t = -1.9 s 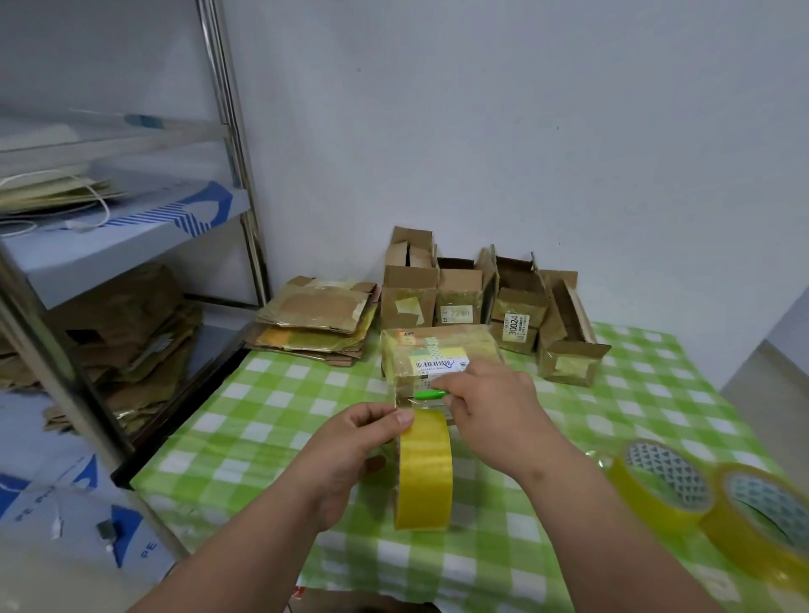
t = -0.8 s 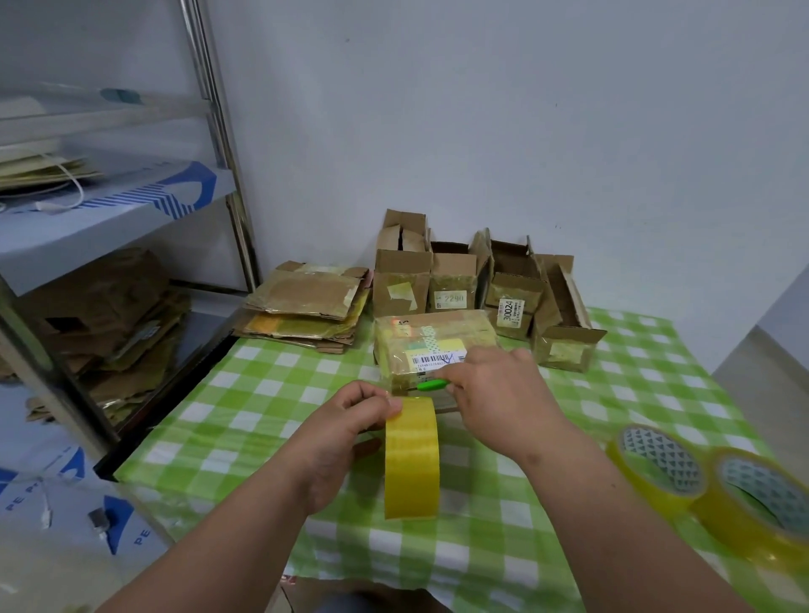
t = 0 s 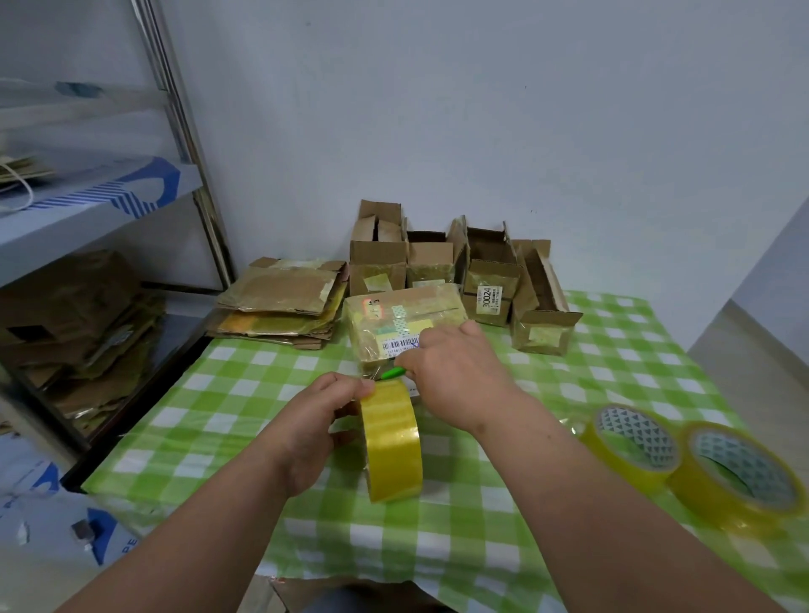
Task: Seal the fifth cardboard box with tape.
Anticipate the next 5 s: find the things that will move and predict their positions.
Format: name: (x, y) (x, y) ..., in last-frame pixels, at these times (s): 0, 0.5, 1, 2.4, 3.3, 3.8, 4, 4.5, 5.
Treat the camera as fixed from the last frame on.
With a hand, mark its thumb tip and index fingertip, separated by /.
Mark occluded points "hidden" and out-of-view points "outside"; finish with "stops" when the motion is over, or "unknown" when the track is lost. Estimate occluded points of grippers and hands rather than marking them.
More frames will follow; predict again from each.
closed cardboard box with shipping label: (404, 324) (404, 324) (404, 324) (407, 341) (392, 346) (371, 339) (362, 359) (368, 383) (370, 388)
yellow packing tape roll: (391, 441) (388, 445) (386, 447) (424, 421) (442, 402) (430, 428) (431, 453) (446, 476) (453, 491)
green utility knife: (392, 373) (442, 408) hidden (460, 436) stops
left hand: (372, 386)/(374, 390) (381, 391)/(378, 389) (379, 396)/(381, 394) (374, 372)/(387, 325) (340, 348)/(349, 307) (329, 320)/(297, 313) (306, 325)/(302, 336) (361, 338)/(335, 326) (375, 419)/(360, 342)
right hand: (420, 362)/(392, 355) (454, 399)/(451, 381) (383, 384)/(383, 384) (429, 359)/(432, 362) (453, 347)/(454, 353) (436, 361)/(439, 368) (432, 381)/(434, 385) (437, 400)/(446, 408) (442, 413)/(445, 419)

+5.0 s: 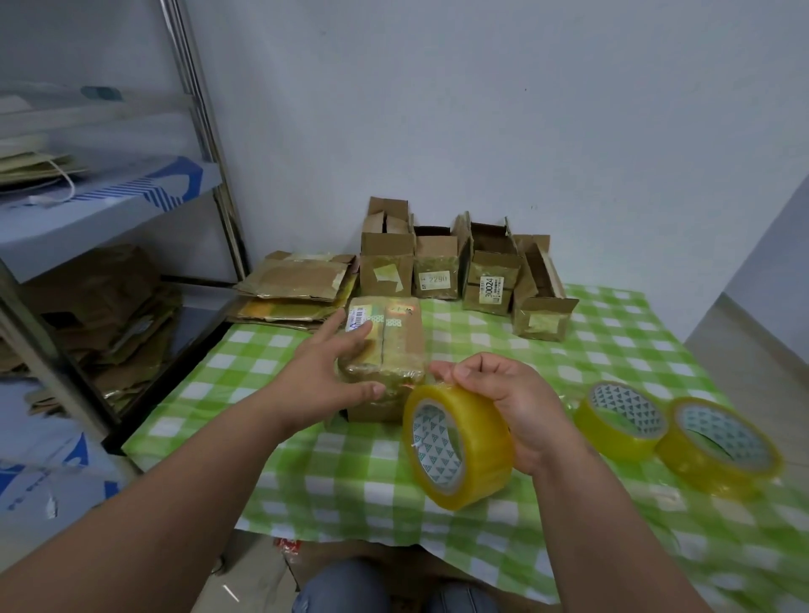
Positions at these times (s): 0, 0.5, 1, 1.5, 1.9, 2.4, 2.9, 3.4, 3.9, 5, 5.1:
yellow packing tape roll: (458, 445) (454, 477) (444, 486) (432, 486) (430, 474) (406, 439) (421, 441) (421, 450) (479, 412) (483, 398) (479, 397)
left hand: (386, 387)/(372, 321) (445, 411)/(434, 399) (413, 414)/(401, 421) (424, 425)/(415, 418) (408, 394)/(406, 408) (365, 389)/(365, 396) (340, 371)/(338, 379) (311, 354)/(314, 354) (295, 355)/(288, 352) (300, 366)/(302, 367) (304, 370)/(306, 373)
right hand: (448, 378)/(450, 382) (434, 399)/(428, 403) (411, 404)/(397, 405) (412, 404)/(395, 391) (414, 404)/(404, 365) (418, 432)/(412, 440) (412, 393)/(450, 435) (457, 421)/(446, 429) (449, 361)/(466, 381) (450, 343)/(482, 362) (448, 346)/(478, 363)

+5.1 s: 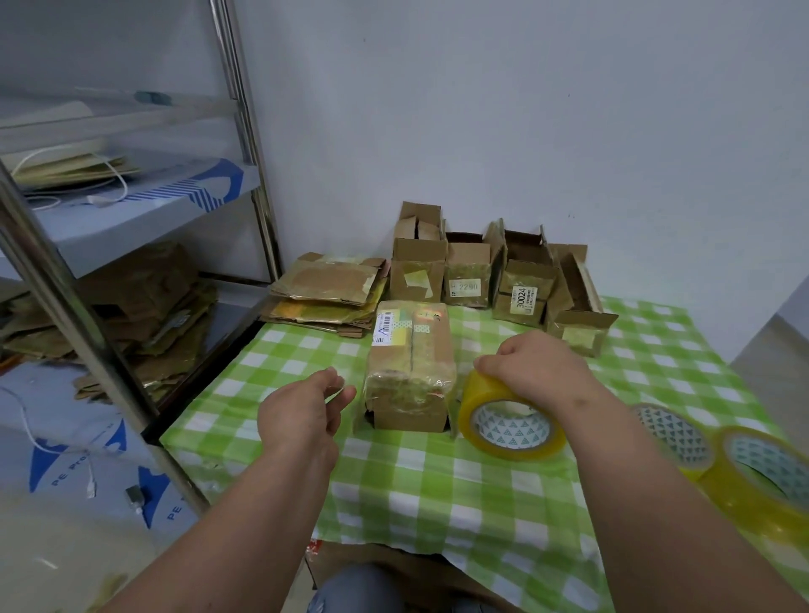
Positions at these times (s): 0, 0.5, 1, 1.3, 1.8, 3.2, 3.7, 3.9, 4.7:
closed cardboard box with shipping label: (412, 365) (412, 365) (412, 365) (420, 367) (419, 367) (415, 361) (441, 347) (441, 348) (439, 339)
yellow packing tape roll: (511, 413) (503, 417) (503, 422) (506, 421) (493, 426) (491, 409) (434, 438) (428, 436) (427, 431)
left hand: (335, 375)/(336, 377) (364, 382)/(356, 405) (362, 374)/(374, 390) (389, 372)/(378, 344) (393, 375)/(393, 346) (367, 356)/(382, 332) (425, 370)/(399, 317) (419, 369)/(397, 320) (409, 322)/(389, 300)
right hand: (480, 358)/(511, 378) (463, 363)/(490, 380) (473, 361)/(468, 370) (457, 395)/(464, 381) (443, 385)/(469, 376) (471, 380)/(468, 364) (435, 416)/(431, 382) (423, 427)/(430, 378) (432, 423)/(428, 398)

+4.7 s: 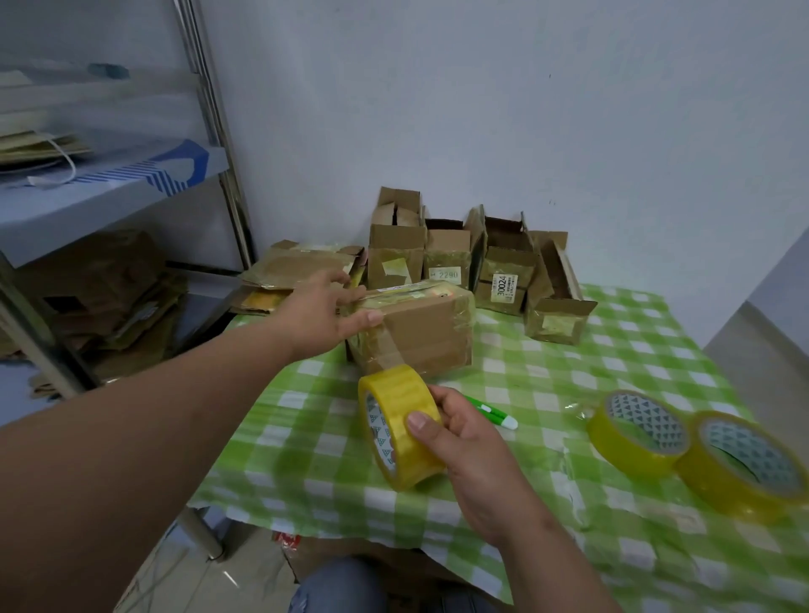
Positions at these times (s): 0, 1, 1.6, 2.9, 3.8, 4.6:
green utility knife: (490, 413) (490, 413) (490, 413) (399, 347) (441, 385) hidden
left hand: (384, 312)/(365, 289) (376, 344)/(373, 370) (385, 375)/(384, 375) (388, 374)/(384, 371) (382, 368)/(379, 370) (387, 358)/(366, 369)
right hand: (407, 417)/(404, 391) (430, 448)/(410, 423) (455, 419)/(447, 414) (417, 335)/(408, 337) (455, 379)/(445, 374) (382, 367)/(386, 365)

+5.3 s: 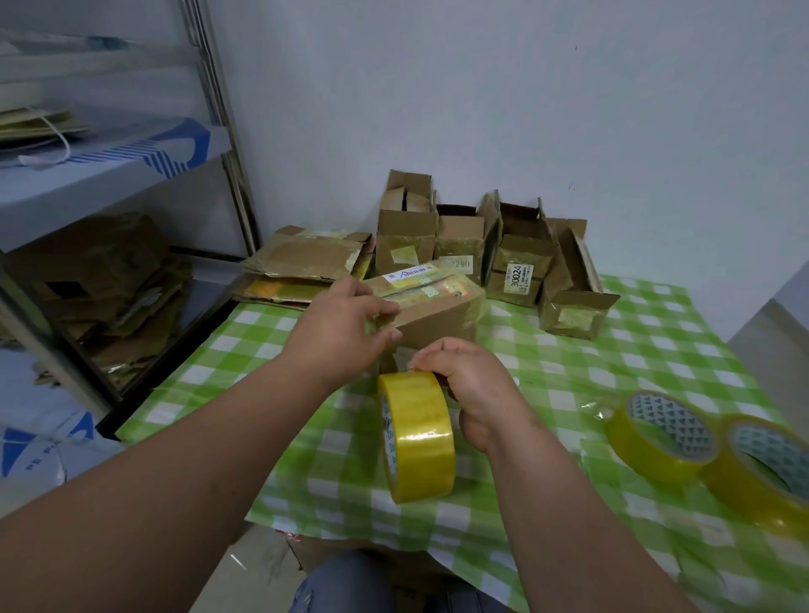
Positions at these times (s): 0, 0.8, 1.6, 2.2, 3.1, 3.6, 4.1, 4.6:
yellow packing tape roll: (417, 435) (414, 434) (420, 424) (422, 411) (446, 397) (443, 406) (446, 393) (446, 402)
left hand: (400, 327)/(394, 296) (427, 353)/(435, 348) (387, 345)/(389, 352) (360, 327)/(366, 334) (360, 312)/(369, 316) (349, 304)/(357, 305) (330, 330)/(337, 328) (367, 325)/(338, 258)
right hand: (409, 364)/(412, 367) (424, 357)/(418, 365) (426, 369)/(417, 398) (430, 352)/(411, 383) (449, 361)/(444, 371) (446, 381)/(437, 358) (432, 373)/(436, 350) (432, 381)/(427, 377)

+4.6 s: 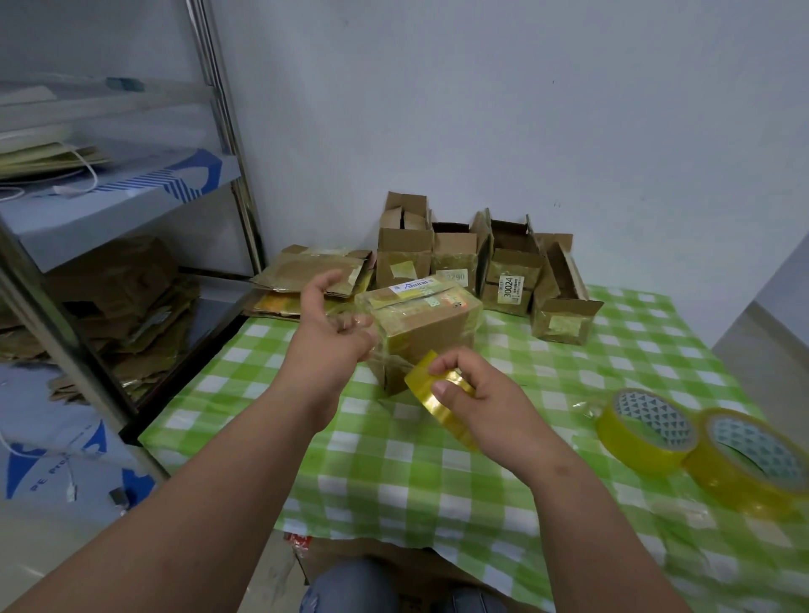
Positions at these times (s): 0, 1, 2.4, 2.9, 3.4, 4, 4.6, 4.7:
yellow packing tape roll: (445, 398) (449, 401) (434, 389) (432, 406) (411, 416) (417, 429) stops
left hand: (372, 331)/(346, 271) (435, 367)/(415, 355) (384, 389)/(396, 375) (369, 387)/(388, 376) (351, 406)/(361, 406) (349, 403)/(347, 391) (377, 318)/(350, 293) (405, 341)/(369, 292)
right hand: (432, 380)/(427, 376) (435, 392)/(423, 377) (390, 405)/(404, 381) (383, 445)/(379, 391) (367, 440)/(395, 405) (400, 381)/(419, 396) (462, 320)/(480, 283) (461, 320)/(472, 286)

